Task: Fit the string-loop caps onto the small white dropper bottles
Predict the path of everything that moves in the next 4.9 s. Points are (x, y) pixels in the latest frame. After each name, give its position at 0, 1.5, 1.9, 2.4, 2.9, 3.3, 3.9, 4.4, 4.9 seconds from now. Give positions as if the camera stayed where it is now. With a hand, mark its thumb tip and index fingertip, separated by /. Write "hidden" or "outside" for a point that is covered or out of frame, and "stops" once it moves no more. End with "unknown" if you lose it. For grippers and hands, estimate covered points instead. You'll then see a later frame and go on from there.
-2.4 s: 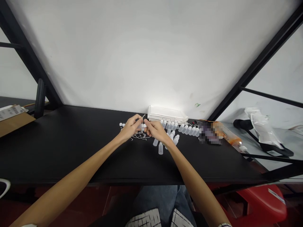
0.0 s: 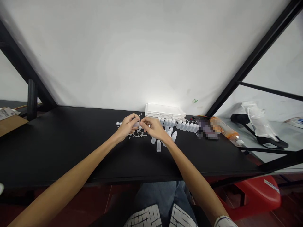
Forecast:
white cap with string loop: (140, 124) (141, 125) (142, 126) (142, 126) (141, 119) stops
left hand: (141, 117)/(138, 121) (141, 119)/(139, 121) (143, 120)/(140, 124) stops
right hand: (139, 123)/(141, 127) (148, 115)/(145, 117) (147, 118)/(144, 115) (146, 120)/(144, 120) (147, 117)/(146, 118) stops

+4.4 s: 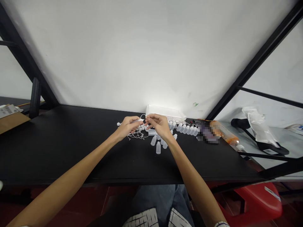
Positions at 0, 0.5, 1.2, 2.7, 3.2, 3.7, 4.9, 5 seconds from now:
small white dropper bottle: (137, 122) (137, 122) (137, 123) (202, 130) (202, 134) (199, 134) (196, 134) (196, 134)
white cap with string loop: (142, 120) (141, 119) (141, 121) (207, 128) (205, 131) (202, 129) (199, 130) (199, 130)
left hand: (144, 121)/(142, 126) (144, 121)/(142, 125) (144, 122)/(141, 127) (141, 124)/(141, 126) (143, 126)/(141, 129) (143, 126)/(141, 129) (130, 120)/(130, 121) (129, 120)/(129, 121)
right hand: (146, 118)/(146, 119) (146, 118)/(145, 119) (144, 120)/(144, 122) (210, 126)/(209, 126) (204, 129)/(201, 129) (202, 130)/(200, 129) (156, 127)/(156, 127) (154, 129)/(153, 129)

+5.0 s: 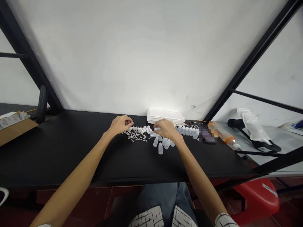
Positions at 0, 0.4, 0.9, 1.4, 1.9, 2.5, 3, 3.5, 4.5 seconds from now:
small white dropper bottle: (154, 132) (153, 133) (146, 127) (136, 121) (137, 123) (137, 124) (138, 124) (137, 122) (141, 122)
white string loop with ring: hidden hidden hidden hidden (143, 134) (143, 133) (145, 121) (145, 122) (147, 120)
left hand: (132, 123)/(132, 124) (134, 126)/(135, 127) (146, 132)/(147, 129) (138, 124)/(138, 122) (138, 125)/(138, 124) (138, 126)/(139, 124) (139, 127)/(139, 125) (143, 124)/(138, 121) (144, 124)/(141, 121)
right hand: (155, 131)/(154, 131) (153, 134)/(153, 134) (145, 127)/(145, 127) (144, 134)/(144, 135) (147, 134)/(145, 135) (146, 134)/(145, 135) (150, 126)/(148, 125) (152, 122)/(151, 124) (152, 121)/(153, 122)

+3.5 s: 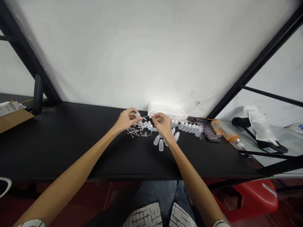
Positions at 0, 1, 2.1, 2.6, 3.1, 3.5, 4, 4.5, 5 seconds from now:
small white dropper bottle: (138, 116) (141, 117) (141, 118) (141, 118) (141, 118) (141, 118) (142, 118) (142, 118) (143, 120)
left hand: (144, 119)/(139, 115) (145, 119)/(141, 115) (145, 119)/(144, 117) (145, 120)/(144, 117) (145, 120)/(143, 117) (145, 120)/(144, 117) (145, 120)/(144, 117) (145, 121)/(144, 117) (146, 123)/(147, 119)

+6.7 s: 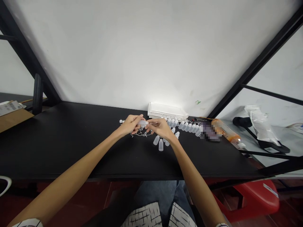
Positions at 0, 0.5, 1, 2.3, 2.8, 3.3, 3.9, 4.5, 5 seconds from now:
left hand: (145, 115)/(145, 123) (147, 118)/(147, 121) (146, 118)/(148, 121) (149, 123)/(151, 118) (148, 125)/(150, 120) (149, 122)/(151, 118) (150, 125)/(152, 121) stops
right hand: (146, 125)/(144, 125) (147, 123)/(146, 126) (147, 123)/(145, 123) (150, 122)/(148, 122) (147, 123)/(148, 122) (150, 121)/(149, 120) (151, 124)/(151, 123) stops

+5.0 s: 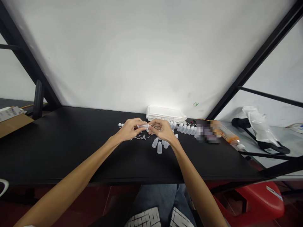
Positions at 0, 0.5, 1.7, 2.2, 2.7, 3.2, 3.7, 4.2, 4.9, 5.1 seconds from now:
small white dropper bottle: (143, 127) (142, 127) (137, 123) (136, 125) (135, 126) (136, 127) (138, 127) (136, 125) stops
white string loop with ring: (149, 131) (148, 129) (142, 115) (142, 118) (140, 117) (142, 122) (143, 121) (141, 117) (139, 116) (138, 116)
small white cap: hidden hidden (147, 128) (143, 127) (143, 127) (143, 127) (144, 126) (141, 123) stops
left hand: (147, 127)/(149, 126) (147, 128)/(150, 124) (142, 123)/(140, 120) (141, 120)/(138, 123) (140, 118)/(136, 122) (141, 119)/(137, 122) (143, 121)/(140, 125) (140, 118)/(137, 122) (141, 118)/(139, 120) (140, 117)/(138, 119)
right hand: (148, 127)/(147, 125) (147, 125)/(147, 126) (151, 125)/(147, 125) (147, 126)/(144, 126) (146, 127)/(144, 128) (146, 126)/(143, 128) (145, 123)/(144, 124) (143, 120)/(143, 121) (141, 121)/(144, 122) (140, 121)/(143, 123)

